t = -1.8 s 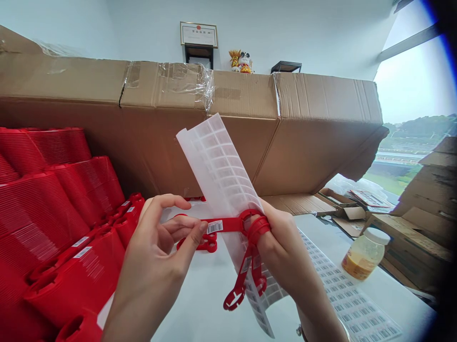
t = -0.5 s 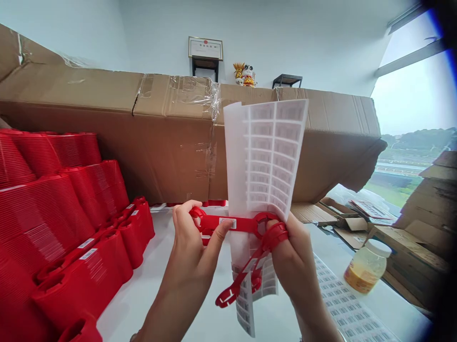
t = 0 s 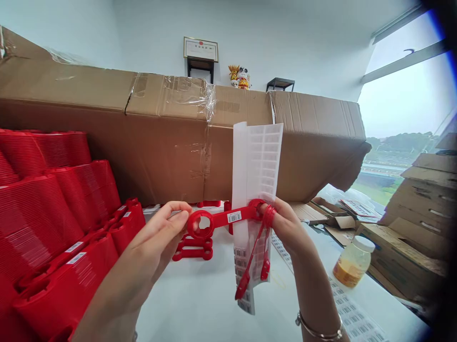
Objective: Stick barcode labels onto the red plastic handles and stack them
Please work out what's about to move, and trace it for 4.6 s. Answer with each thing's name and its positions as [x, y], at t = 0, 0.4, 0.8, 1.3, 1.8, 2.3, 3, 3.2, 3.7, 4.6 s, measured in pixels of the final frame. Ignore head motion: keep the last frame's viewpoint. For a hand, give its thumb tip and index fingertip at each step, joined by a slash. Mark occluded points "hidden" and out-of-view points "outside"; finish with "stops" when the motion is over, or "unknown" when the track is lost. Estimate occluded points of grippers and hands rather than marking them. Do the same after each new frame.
white barcode label backing sheet: [253, 204] [251, 210] [266, 196] [267, 189] [250, 206] [245, 211] [240, 219] [241, 215] [242, 213] [235, 213]
bunch of red plastic handles: [253, 233] [260, 231] [266, 218] [264, 218] [258, 237] [258, 242] [253, 242] [255, 247] [257, 250] [249, 248]
small barcode sticker: hidden hidden hidden hidden [222, 269] [210, 277] [207, 279] [219, 270] [218, 277] [211, 258]
left hand: [191, 208]/[190, 217] [207, 215]/[194, 212] [241, 242]/[237, 250] [234, 239]/[234, 253] [219, 216]/[214, 231] [216, 217]/[215, 230] [214, 217]/[209, 230] [220, 217]/[215, 232] [219, 218]/[217, 234] [219, 213]/[203, 234]
right hand: [254, 205]/[251, 211] [254, 205]/[248, 213] [273, 198]/[266, 208] [271, 198]/[265, 208] [257, 208]/[254, 220] [252, 209]/[251, 225] [245, 210]/[239, 218] [248, 212]/[246, 225] [251, 213]/[251, 230] [247, 210]/[244, 226]

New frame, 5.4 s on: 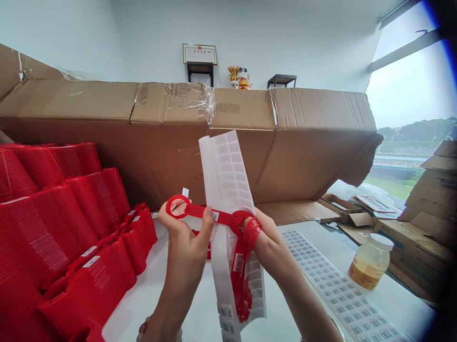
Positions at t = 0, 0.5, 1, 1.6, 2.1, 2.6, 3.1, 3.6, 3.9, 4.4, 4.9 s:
white barcode label backing sheet: [231, 219] [235, 217] [248, 211] [249, 214] [244, 216] [265, 196] [278, 192] [239, 212] [239, 213] [241, 216] [246, 228]
bunch of red plastic handles: [241, 252] [251, 245] [260, 235] [260, 240] [262, 241] [270, 210] [280, 207] [255, 238] [257, 242] [261, 251] [263, 263]
small barcode sticker: [214, 216] [221, 215] [234, 214] hidden hidden hidden hidden hidden hidden hidden hidden
small barcode sticker: [186, 193] [192, 194] [194, 199] [197, 205] [195, 207] [226, 229] [218, 247] [206, 271] [207, 272] [204, 280] [204, 284]
left hand: [208, 206]/[182, 204] [179, 199]/[188, 210] unknown
right hand: [238, 213]/[226, 221] [243, 211]/[236, 221] [247, 204]/[240, 207] [250, 207]/[243, 208] [253, 200]/[244, 209] [273, 187]/[266, 193] [287, 183]/[279, 190] [249, 208]/[246, 220] [249, 212]/[248, 225] [252, 217]/[252, 232] [253, 220]/[248, 230]

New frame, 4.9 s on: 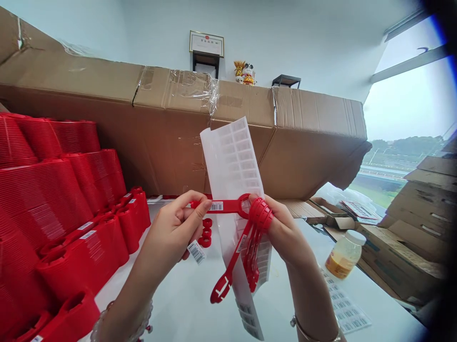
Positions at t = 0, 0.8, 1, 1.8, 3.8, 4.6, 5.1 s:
white barcode label backing sheet: [237, 209] [239, 208] [238, 209] [235, 198] [250, 192] [247, 190] [250, 187]
bunch of red plastic handles: [250, 237] [253, 236] [254, 239] [247, 233] [253, 222] [252, 220] [251, 219]
small barcode sticker: [216, 206] [219, 206] [218, 207] [216, 202] [234, 210] stops
small barcode sticker: [196, 252] [198, 255] [196, 257] hidden hidden [206, 190] [178, 166]
left hand: [212, 198]/[208, 212] [216, 200]/[212, 214] [214, 201]/[210, 214] [208, 197]/[184, 201] unknown
right hand: [244, 202]/[240, 211] [248, 202]/[242, 210] [248, 202]/[242, 212] [245, 194]/[233, 200] [251, 189]/[247, 196] [251, 192]/[246, 199] [254, 192]/[249, 196]

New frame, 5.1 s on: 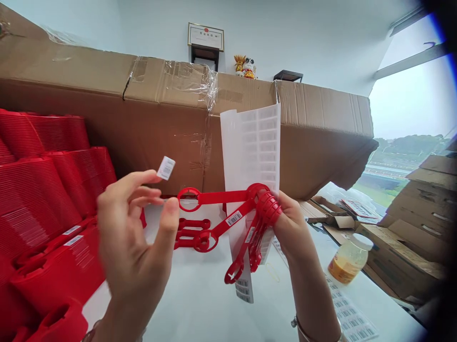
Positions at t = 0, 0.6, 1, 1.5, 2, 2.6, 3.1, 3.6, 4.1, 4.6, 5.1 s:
white barcode label backing sheet: [250, 190] [237, 199] [235, 201] [235, 201] [225, 203] [218, 203] [212, 200] [217, 269] [230, 301] stops
bunch of red plastic handles: [251, 226] [248, 240] [248, 241] [247, 243] [241, 243] [232, 247] [236, 244] [268, 226] [253, 226] [246, 231] [245, 239]
small barcode sticker: [234, 218] [226, 236] [225, 238] [224, 239] [220, 240] [218, 247] hidden hidden hidden hidden hidden
small barcode sticker: [166, 168] [214, 215] [212, 212] [213, 212] [211, 208] [204, 215] hidden hidden hidden hidden hidden
left hand: [175, 192]/[163, 173] [210, 213]/[210, 217] [206, 210]/[208, 212] [205, 211]/[208, 215] [204, 202]/[190, 199] [218, 208]/[192, 199] [206, 199]/[194, 194] [218, 231]/[216, 227] [235, 230]/[240, 235] [246, 237]/[252, 229] [257, 249]/[257, 227]
right hand: [254, 196]/[249, 200] [247, 208]/[242, 215] [245, 209]/[242, 217] [245, 210]/[241, 217] [242, 210]/[233, 213] [233, 213]/[225, 215] [234, 216]/[230, 218] [260, 197]/[258, 194] [243, 195]/[240, 198] [242, 197]/[238, 202] [239, 196]/[241, 198]

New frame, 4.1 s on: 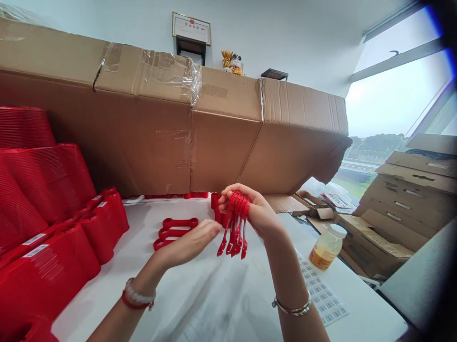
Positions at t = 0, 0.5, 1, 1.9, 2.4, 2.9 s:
bunch of red plastic handles: [236, 223] [230, 229] [227, 237] [224, 225] [220, 226] [218, 229]
left hand: [220, 228]/[226, 233] [229, 236]/[236, 227] [240, 247]/[241, 224] [218, 245]/[209, 248] [218, 254]/[210, 252] [208, 245]/[189, 259]
right hand: [226, 193]/[224, 196] [224, 195]/[221, 200] [221, 194]/[223, 196] [241, 202]/[232, 200] [235, 196]/[235, 196] [234, 196]/[248, 211]

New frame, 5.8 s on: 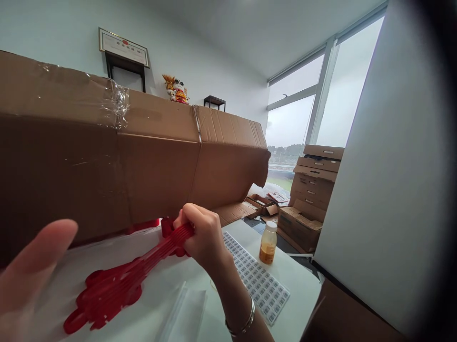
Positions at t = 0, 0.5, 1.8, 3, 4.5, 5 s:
white barcode label backing sheet: [184, 315] [184, 315] [184, 315] [184, 315] [58, 324] [64, 272]
bunch of red plastic handles: [137, 271] [143, 262] [134, 279] [164, 295] stops
small stack of red plastic handles: hidden hidden [107, 312] [102, 332] [101, 279] [115, 270]
right hand: [185, 226]/[189, 234] [191, 221]/[200, 231] [157, 273]/[160, 269] [130, 313]/[127, 299] [133, 259]/[141, 271] [144, 248]/[156, 265]

